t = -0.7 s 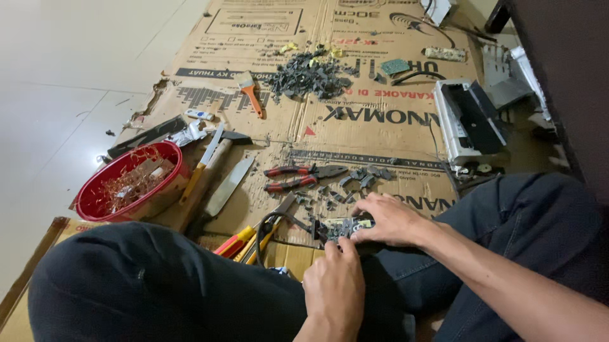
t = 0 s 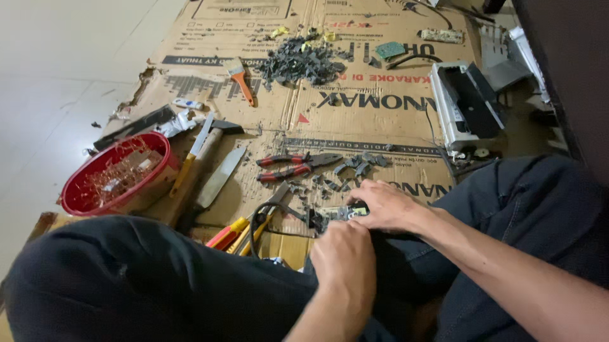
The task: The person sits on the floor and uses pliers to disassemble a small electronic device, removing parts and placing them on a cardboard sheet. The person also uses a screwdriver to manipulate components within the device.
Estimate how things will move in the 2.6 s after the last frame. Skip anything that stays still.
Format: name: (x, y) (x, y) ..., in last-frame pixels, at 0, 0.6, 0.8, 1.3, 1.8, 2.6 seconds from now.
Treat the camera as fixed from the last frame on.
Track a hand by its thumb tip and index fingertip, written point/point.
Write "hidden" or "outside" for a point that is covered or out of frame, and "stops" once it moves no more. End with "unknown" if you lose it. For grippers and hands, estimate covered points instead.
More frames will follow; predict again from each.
small circuit board device with black cord: (339, 216) (342, 211) (343, 214) (353, 212) (362, 207) (337, 215)
left hand: (349, 234)/(350, 235) (339, 233)/(336, 234) (331, 229)/(332, 229) (336, 212)/(333, 216) (354, 189)/(341, 201) (338, 244)/(341, 242)

